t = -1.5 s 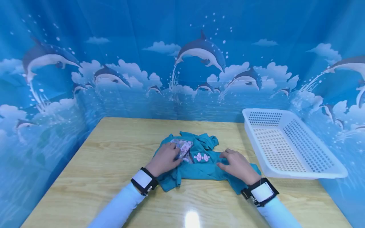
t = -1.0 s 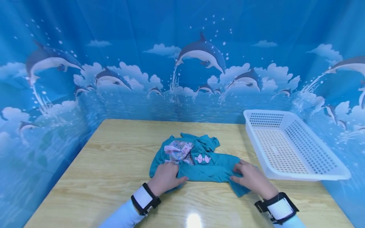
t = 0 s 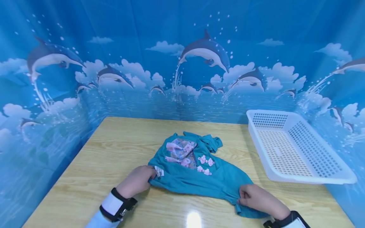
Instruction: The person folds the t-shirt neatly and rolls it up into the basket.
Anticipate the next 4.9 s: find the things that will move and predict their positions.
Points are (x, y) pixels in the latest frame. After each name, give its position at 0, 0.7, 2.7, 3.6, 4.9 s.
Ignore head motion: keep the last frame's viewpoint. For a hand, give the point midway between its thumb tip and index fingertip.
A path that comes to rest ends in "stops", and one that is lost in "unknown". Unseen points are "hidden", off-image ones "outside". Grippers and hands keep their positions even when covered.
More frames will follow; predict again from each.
teal t-shirt: (198, 170) (198, 170) (213, 106) (193, 158) (191, 164)
left hand: (149, 182) (152, 178) (133, 76) (143, 188) (148, 189)
right hand: (238, 201) (250, 194) (306, 86) (240, 203) (242, 221)

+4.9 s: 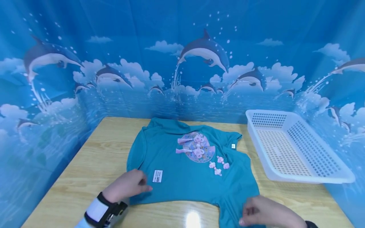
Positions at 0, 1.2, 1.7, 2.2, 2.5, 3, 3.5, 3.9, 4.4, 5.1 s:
teal t-shirt: (191, 163) (192, 164) (193, 166) (192, 168) (192, 168) (193, 170) (192, 175) (192, 175) (193, 173) (196, 173)
left hand: (149, 189) (147, 156) (149, 158) (139, 141) (168, 128) (168, 138) (168, 139) (167, 140) (166, 130) (161, 142)
right hand: (242, 219) (224, 157) (230, 164) (228, 156) (224, 135) (226, 143) unknown

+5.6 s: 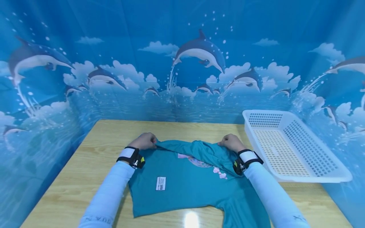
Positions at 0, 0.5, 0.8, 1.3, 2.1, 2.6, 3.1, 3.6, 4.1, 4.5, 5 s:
teal t-shirt: (194, 175) (195, 174) (195, 172) (194, 166) (192, 166) (193, 166) (193, 166) (190, 165) stops
left hand: (155, 146) (152, 134) (150, 135) (160, 129) (160, 145) (179, 163) (177, 163) (181, 164) (233, 184) (230, 186) unknown
right hand: (221, 144) (227, 136) (231, 136) (227, 128) (227, 139) (222, 157) (237, 151) (236, 143) (230, 139) (229, 138) (239, 194)

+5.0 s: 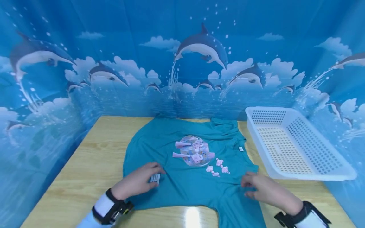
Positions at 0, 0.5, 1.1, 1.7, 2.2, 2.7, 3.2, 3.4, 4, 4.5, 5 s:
teal t-shirt: (191, 163) (191, 164) (191, 164) (192, 166) (193, 173) (194, 175) (192, 169) (191, 167) stops
right hand: (241, 191) outside (252, 216) (275, 210) (292, 222) (281, 202) (248, 161) (241, 155) (234, 155) (223, 162) (223, 156)

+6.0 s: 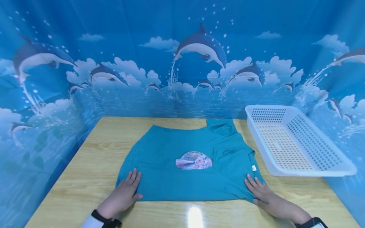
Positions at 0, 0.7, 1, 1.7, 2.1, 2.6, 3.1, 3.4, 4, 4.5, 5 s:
teal t-shirt: (192, 165) (187, 176) (187, 176) (187, 176) (187, 176) (188, 176) (187, 176) (187, 178) (187, 187) stops
left hand: (141, 185) (132, 199) unknown
right hand: (248, 190) (245, 207) (248, 195) (222, 128) (223, 133) (225, 132) (229, 123) (239, 132) (247, 174) (241, 205) (225, 206)

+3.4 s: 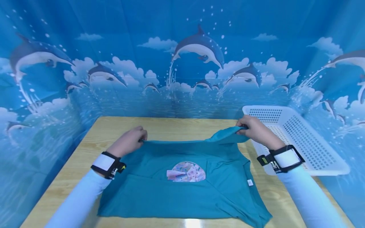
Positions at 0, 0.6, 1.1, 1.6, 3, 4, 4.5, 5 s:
teal t-shirt: (184, 177) (185, 187) (185, 186) (186, 186) (186, 177) (184, 160) (183, 157) (190, 161)
left hand: (144, 142) (136, 169) (133, 188) (133, 187) (152, 179) (160, 166) (169, 166) (183, 169)
right hand: (236, 131) (243, 173) (238, 204) (222, 205) (220, 185) (214, 153) (210, 144) (208, 138)

